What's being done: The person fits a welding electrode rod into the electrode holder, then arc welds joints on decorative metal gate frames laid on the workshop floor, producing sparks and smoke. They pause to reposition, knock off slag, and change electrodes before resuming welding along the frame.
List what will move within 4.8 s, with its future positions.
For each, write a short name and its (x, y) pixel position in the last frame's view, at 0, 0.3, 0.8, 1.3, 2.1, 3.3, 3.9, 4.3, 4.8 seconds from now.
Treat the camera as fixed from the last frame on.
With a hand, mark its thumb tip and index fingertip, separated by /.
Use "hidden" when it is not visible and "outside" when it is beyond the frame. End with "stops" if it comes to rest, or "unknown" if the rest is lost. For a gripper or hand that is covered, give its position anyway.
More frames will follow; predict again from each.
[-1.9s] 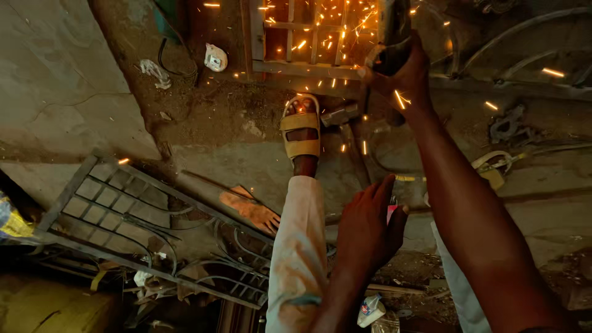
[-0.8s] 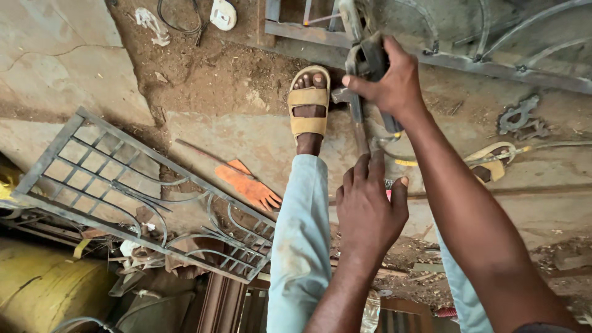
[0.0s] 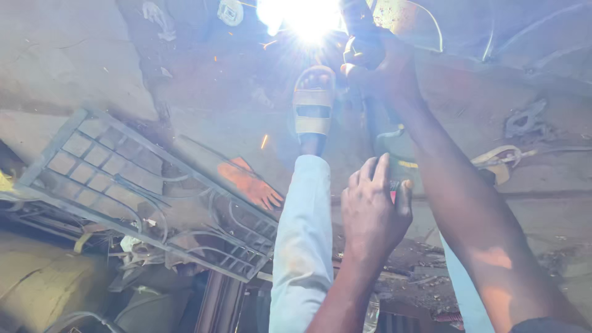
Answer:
welding electrode holder: (364, 44) (363, 45) (362, 44) (360, 46) (376, 51) (376, 55) (393, 61) stops
left hand: (406, 186)/(383, 155) (405, 186)/(381, 155) (402, 186)/(380, 156) (403, 184)/(380, 155) (359, 175)/(329, 138) (381, 114)/(354, 78) (396, 128)/(369, 92) (396, 125)/(372, 86) (391, 125)/(368, 83)
right hand: (348, 69)/(355, 32) (346, 71)/(355, 32) (340, 66)/(351, 39) (345, 66)/(359, 42) (358, 67)/(370, 54) (354, 74)/(369, 47) (371, 76)/(382, 61) (372, 81)/(380, 56) (367, 79)/(377, 64)

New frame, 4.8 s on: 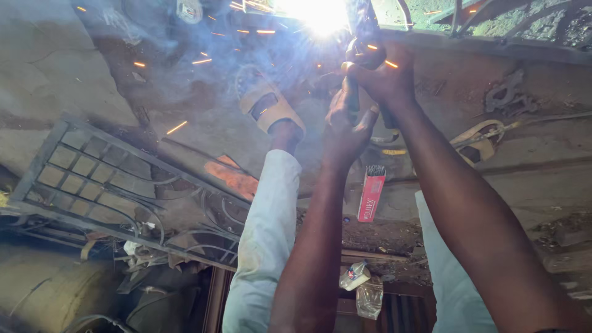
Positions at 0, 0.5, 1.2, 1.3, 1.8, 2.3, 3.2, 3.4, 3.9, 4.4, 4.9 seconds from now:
welding electrode holder: (368, 46) (369, 46) (369, 46) (370, 46) (339, 70) (280, 80) (313, 60) (315, 61) (310, 57) (309, 58) (303, 53)
short welding electrode stub: hidden hidden hidden hidden (302, 15) (244, 37) hidden hidden hidden hidden (275, 15)
left hand: (375, 109)/(349, 68) (374, 106)/(347, 71) (374, 104)/(349, 71) (375, 105)/(346, 70) (354, 153)/(313, 107) (318, 145)/(288, 111) (336, 98)/(318, 70) (333, 102)/(312, 76) (334, 108)/(326, 84) (336, 106)/(326, 85) (334, 107)/(305, 75)
right hand: (348, 65)/(357, 47) (349, 65)/(364, 41) (348, 66)/(362, 47) (349, 65)/(364, 45) (319, 98)/(336, 66) (284, 106)/(285, 67) (302, 75)/(306, 40) (299, 73)/(308, 44) (304, 64)/(320, 42) (302, 77)/(320, 61) (305, 64)/(312, 50)

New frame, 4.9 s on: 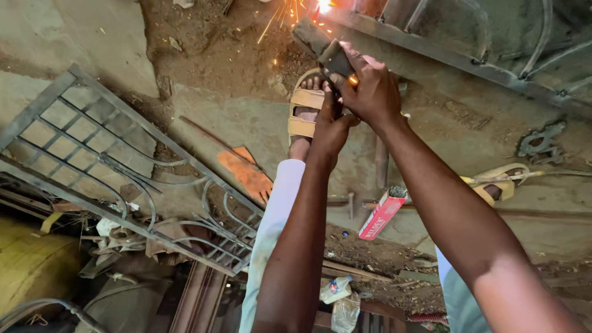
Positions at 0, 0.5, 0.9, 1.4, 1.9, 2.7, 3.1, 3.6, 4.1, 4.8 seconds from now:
welding electrode holder: (334, 58) (335, 58) (333, 58) (330, 58) (330, 58) (334, 58) (345, 69) (337, 57) (343, 61) (339, 57)
left hand: (355, 118)/(329, 80) (357, 115)/(331, 79) (355, 114)/(333, 77) (354, 114)/(332, 75) (355, 115)/(339, 77) (356, 112)/(335, 76) (353, 114)/(343, 75) (358, 113)/(334, 81) stops
right hand: (335, 70)/(343, 57) (334, 77)/(346, 38) (331, 75)/(343, 37) (330, 75)/(341, 35) (329, 78)/(340, 41) (330, 74)/(341, 36) (333, 76)/(346, 44) (336, 77)/(348, 37) stops

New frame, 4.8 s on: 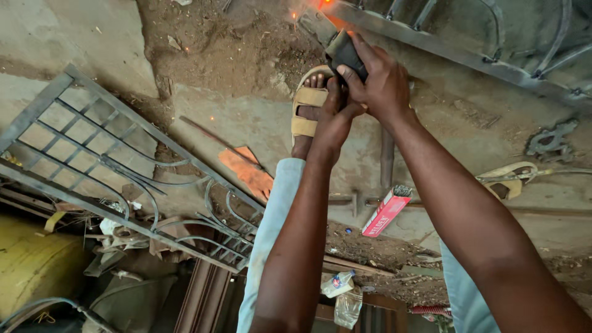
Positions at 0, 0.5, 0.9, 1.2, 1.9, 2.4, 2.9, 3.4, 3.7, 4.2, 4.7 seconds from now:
welding electrode holder: (342, 52) (339, 50) (355, 67) (340, 50) (342, 54) (343, 56) (344, 58) (352, 65) (349, 56) (347, 55) (353, 53)
left hand: (363, 105)/(336, 76) (365, 104)/(342, 70) (363, 108)/(355, 83) (361, 105)/(338, 74) (363, 105)/(337, 77) (367, 102)/(350, 73) (366, 105)/(338, 78) (361, 106)/(355, 79) (362, 103)/(353, 78) (359, 98)/(339, 72) (358, 94)/(337, 66)
right hand: (340, 68)/(353, 30) (340, 66)/(351, 31) (345, 67)/(365, 70) (332, 63)/(346, 20) (338, 71)/(351, 30) (345, 77)/(349, 39) (339, 69)/(355, 48) (345, 68)/(355, 44) (348, 66)/(360, 41) (335, 62)/(361, 38) (339, 60)/(364, 32)

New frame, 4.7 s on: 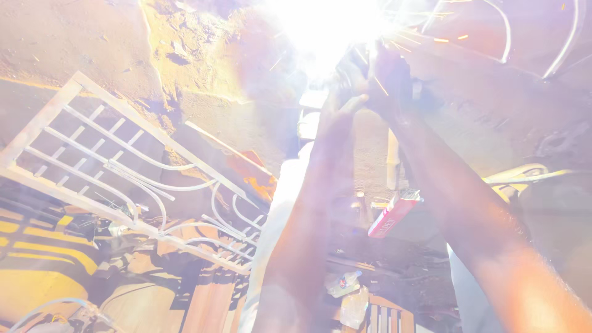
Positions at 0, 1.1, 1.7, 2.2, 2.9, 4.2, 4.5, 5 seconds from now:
welding electrode holder: (359, 54) (462, 66) (446, 55) (422, 35) outside outside outside outside
short welding electrode stub: hidden (463, 5) outside outside outside hidden hidden hidden
left hand: (363, 96)/(342, 67) (444, 136)/(436, 102) (431, 129)/(413, 91) (397, 106)/(386, 71) (379, 36)/(370, 2) (394, 24)/(391, 11) (406, 21)/outside outside
right hand: (345, 61)/(369, 33) (438, 113)/(455, 71) (417, 100)/(466, 60) (392, 79)/(436, 53) (371, 4)/outside outside outside outside

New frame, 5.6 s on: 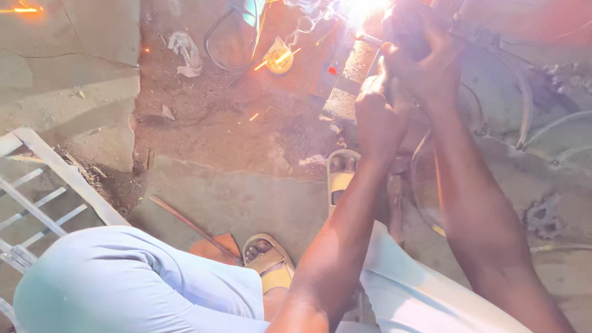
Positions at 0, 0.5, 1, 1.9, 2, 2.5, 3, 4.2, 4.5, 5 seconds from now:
welding electrode holder: (407, 32) (406, 35) (403, 36) (524, 76) (535, 79) (444, 233) (464, 210) (464, 210) (464, 210) (408, 178)
long welding electrode rod: hidden hidden hidden hidden hidden hidden hidden (334, 82) outside (325, 107)
left hand: (406, 79)/(391, 64) (398, 65)/(388, 69) (403, 73)/(401, 62) (411, 179)/(413, 161) (402, 188)/(402, 173) (356, 209)/(359, 187) (322, 174)/(328, 156) (308, 72)/(331, 92) (317, 41)/(308, 15) (291, 101)/(283, 99)
right hand: (391, 48)/(403, 24) (387, 49)/(398, 22) (388, 54)/(414, 13) unknown

